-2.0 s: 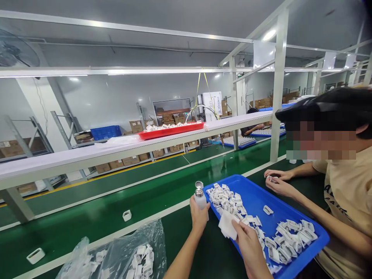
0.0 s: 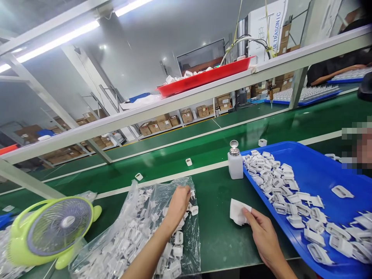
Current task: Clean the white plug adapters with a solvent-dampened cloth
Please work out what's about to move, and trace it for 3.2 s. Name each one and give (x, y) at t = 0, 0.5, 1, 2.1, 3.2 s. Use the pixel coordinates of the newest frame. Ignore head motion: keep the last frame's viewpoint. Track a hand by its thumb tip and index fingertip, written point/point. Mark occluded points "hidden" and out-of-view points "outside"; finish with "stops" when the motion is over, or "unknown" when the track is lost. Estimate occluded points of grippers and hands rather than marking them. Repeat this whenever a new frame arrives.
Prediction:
white cleaning cloth: (239, 212) (244, 209) (231, 218) (274, 258) (243, 251)
white two-pin plug adapter: (191, 193) (229, 230) (228, 228) (253, 265) (233, 246)
left hand: (193, 192)/(191, 194) (227, 227)/(229, 239) (226, 234)/(229, 223) outside/(250, 253) (233, 253)/(237, 240)
right hand: (241, 209)/(236, 208) (246, 207)/(241, 205) (236, 220)/(225, 217) (277, 261)/(273, 276) (248, 270)/(232, 248)

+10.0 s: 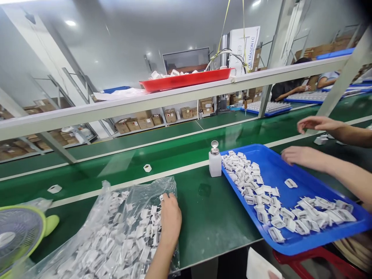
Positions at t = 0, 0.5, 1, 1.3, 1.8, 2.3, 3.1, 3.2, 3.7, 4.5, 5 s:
white cleaning cloth: hidden hidden (238, 235) (219, 230) (220, 235) (247, 263) (198, 275) outside (203, 267) outside outside
white two-pin plug adapter: (164, 198) (212, 225) (214, 229) (212, 229) (213, 232) (216, 228) (190, 272) (190, 276) (189, 273) outside outside
left hand: (170, 204)/(175, 199) (202, 219)/(213, 224) (213, 239)/(209, 223) (209, 233)/(217, 228) (206, 233)/(215, 225) (217, 232)/(217, 221) outside/(191, 266) outside/(189, 270) outside/(188, 272) outside outside

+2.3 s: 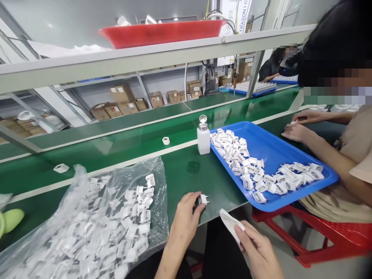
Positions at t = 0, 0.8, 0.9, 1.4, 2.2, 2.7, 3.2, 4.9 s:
white cleaning cloth: (231, 225) (182, 242) (182, 248) (188, 235) (188, 278) (206, 249) (192, 252) (180, 257)
white two-pin plug adapter: (203, 199) (174, 241) (175, 245) (174, 243) outside (171, 264) (178, 267) (176, 265)
left hand: (204, 202)/(204, 193) (180, 252)/(175, 236) (177, 255)/(174, 240) (179, 248)/(174, 241) (180, 277)/outside (178, 265)/(166, 269) (180, 275)/(178, 261) (165, 264)/(182, 274)
right hand: (235, 226)/(239, 247) (180, 255)/(174, 243) (176, 265)/(170, 253) (189, 241)/(181, 232) outside (205, 255)/(200, 254) (191, 257)/(183, 256) (181, 268)/(173, 259)

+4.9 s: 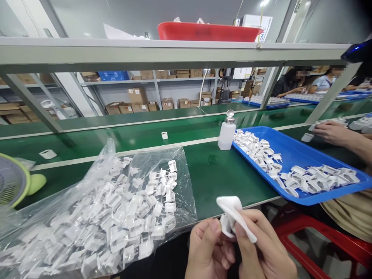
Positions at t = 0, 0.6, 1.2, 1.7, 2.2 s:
white cleaning cloth: (235, 214) (234, 211) (232, 211) (249, 209) (238, 205)
left hand: (218, 219)/(229, 238) (235, 224)/(221, 218) (232, 220)/(222, 218) (235, 227)/(219, 217) (227, 225)/(224, 219)
right hand: (237, 224)/(226, 216) (238, 209)/(228, 215) (238, 225)/(226, 214) (254, 217)/(247, 204) (243, 212)/(234, 213)

